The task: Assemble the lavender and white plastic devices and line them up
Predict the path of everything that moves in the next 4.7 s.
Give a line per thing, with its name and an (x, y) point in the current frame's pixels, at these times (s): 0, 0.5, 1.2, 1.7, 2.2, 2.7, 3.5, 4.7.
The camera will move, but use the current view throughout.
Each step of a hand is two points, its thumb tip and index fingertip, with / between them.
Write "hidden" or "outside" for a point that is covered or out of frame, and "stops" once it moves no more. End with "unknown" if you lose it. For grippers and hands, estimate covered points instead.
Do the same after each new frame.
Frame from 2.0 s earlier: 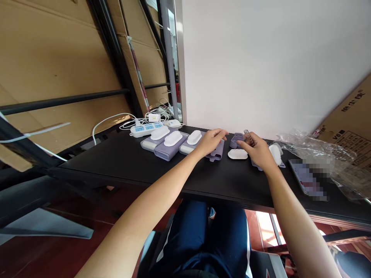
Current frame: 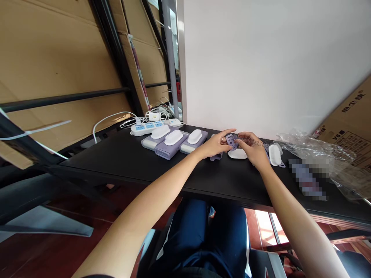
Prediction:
metal coil spring: (254, 141) (256, 136) (251, 143) (251, 144) (251, 144) (249, 148) (239, 152) (241, 140)
left hand: (235, 149)/(236, 130) (231, 143)/(233, 128) (233, 145)/(236, 129) (234, 145)/(237, 129) (234, 145)/(236, 128) (232, 144)/(236, 128) stops
right hand: (236, 140)/(238, 135) (243, 134)/(240, 132) (234, 139)/(237, 137) (235, 138)/(240, 137) (234, 139)/(238, 139) (234, 142)/(234, 135) (232, 144)/(230, 134) (235, 139)/(237, 135)

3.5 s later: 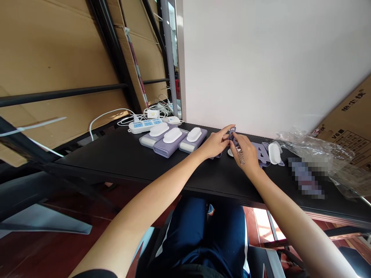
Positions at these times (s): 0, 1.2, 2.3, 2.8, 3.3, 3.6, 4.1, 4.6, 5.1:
metal coil spring: (239, 151) (241, 138) (232, 126) (231, 129) (229, 127) (230, 123) (231, 129) (231, 131) (229, 132)
small lavender pusher plate: (232, 135) (231, 135) (215, 131) (215, 131) (213, 131) (213, 129) (218, 131) hidden hidden
lavender end cap: hidden hidden (232, 142) (232, 142) (230, 142) (251, 121) (245, 130) (245, 130) (242, 132)
left hand: (230, 142)/(235, 125) (230, 141)/(235, 126) (220, 131)/(220, 128) (219, 133)/(219, 130) (217, 132)/(217, 129) (218, 129)/(217, 126) (221, 134)/(221, 130) stops
right hand: (231, 143)/(229, 133) (235, 137)/(237, 133) (232, 136)/(239, 136) (242, 130)/(245, 130) (231, 146)/(231, 137) (255, 121)/(249, 122) (251, 121)/(242, 126) (249, 122)/(242, 127) (245, 123)/(242, 128)

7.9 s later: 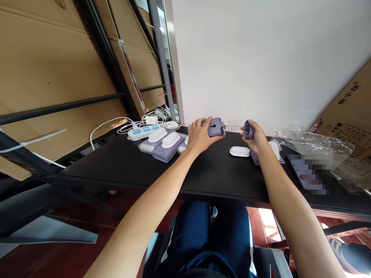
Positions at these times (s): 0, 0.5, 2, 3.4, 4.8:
lavender end cap: (248, 130) (252, 126) (233, 136) (235, 135) (226, 138)
lavender plastic housing: (213, 127) (212, 127) hidden (218, 137) (213, 127)
right hand: (248, 121)/(248, 124) (253, 117)/(255, 119) (235, 123)/(234, 122) (232, 128)/(233, 122) (226, 127)/(227, 130)

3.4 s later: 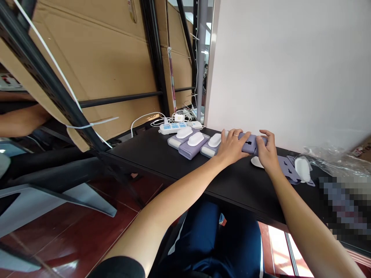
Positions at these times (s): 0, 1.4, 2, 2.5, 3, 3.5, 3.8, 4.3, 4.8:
lavender end cap: (261, 144) (251, 146) (238, 150) (242, 157) (240, 158) (240, 155) (238, 154) (238, 156) (237, 158)
lavender plastic housing: (247, 144) (245, 134) (237, 137) (244, 142) (243, 143) (238, 140) (238, 141) (240, 144) (240, 147)
white oval brush: (257, 161) (257, 161) (255, 158) (255, 144) (251, 145) (247, 141) (245, 139) (247, 140) (248, 142)
left hand: (251, 153)/(251, 133) (237, 125)/(247, 132) (232, 125)/(242, 131) (244, 131)/(249, 132) (243, 131)/(248, 130) (246, 136)/(244, 132) (242, 131)/(247, 135) (244, 132)/(250, 138) (246, 134)/(249, 141)
right hand: (260, 137)/(260, 131) (254, 136)/(253, 138) (255, 164)/(253, 156) (254, 138)/(256, 137) (251, 141)/(252, 139) (248, 144)/(250, 135) (243, 149)/(248, 132) (243, 150)/(253, 130) (243, 151)/(249, 133)

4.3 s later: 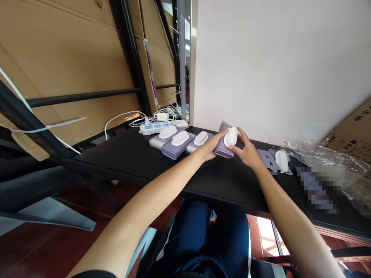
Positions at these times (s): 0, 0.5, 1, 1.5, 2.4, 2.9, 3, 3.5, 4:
lavender end cap: (224, 153) (222, 155) (224, 159) (218, 160) hidden hidden hidden hidden hidden
lavender plastic housing: (225, 141) (225, 144) (226, 151) (219, 155) (218, 159) stops
white oval brush: (231, 137) (233, 139) (232, 143) (223, 140) (220, 140) (218, 139) (218, 139) hidden hidden
lavender plastic housing: (267, 161) (267, 161) (267, 161) (267, 161) (249, 155) (245, 146) (242, 144) (240, 135) (239, 136)
left hand: (228, 129)/(234, 134) (230, 131)/(234, 137) (231, 137)/(230, 142) (227, 138)/(230, 139) (227, 142)/(231, 144) (242, 147)/(243, 135) (239, 154)/(240, 132) (233, 145)/(233, 122) (233, 145)/(233, 122)
right hand: (228, 147)/(237, 127) (228, 148)/(234, 130) (229, 150)/(234, 135) (226, 152)/(225, 139) (241, 161)/(243, 145) (244, 132)/(243, 136) (243, 133)/(242, 131) (270, 147)/(279, 144) unknown

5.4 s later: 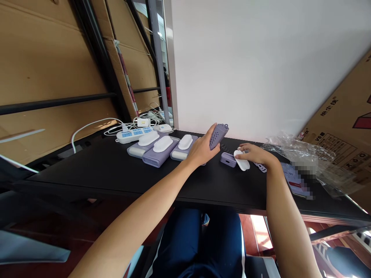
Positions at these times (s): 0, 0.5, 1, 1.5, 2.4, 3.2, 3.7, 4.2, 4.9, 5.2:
lavender plastic housing: (218, 136) (219, 137) (220, 137) (222, 139) (224, 138) (224, 140) (215, 131) (220, 138) (221, 143) (219, 142)
small white roller: hidden (240, 151) (244, 129) (241, 130) (237, 133) hidden hidden (233, 131) (234, 137) (233, 137)
clear plastic cap: hidden hidden (249, 152) (249, 152) (249, 152) (249, 152) (249, 152) (244, 146) (236, 137) (236, 136)
left hand: (217, 144)/(214, 123) (219, 145)/(217, 124) (221, 144)/(220, 129) (221, 143)/(222, 131) (221, 142)/(221, 131) (222, 145)/(223, 134) (214, 135)/(213, 126) (219, 139)/(217, 129) (221, 140)/(219, 133) (221, 139)/(220, 133)
right hand: (236, 156)/(238, 156) (240, 149)/(245, 152) (244, 128)/(244, 129) (241, 130)/(240, 129) (237, 133)/(231, 131) (237, 132)/(228, 130) (258, 127)/(252, 138) unknown

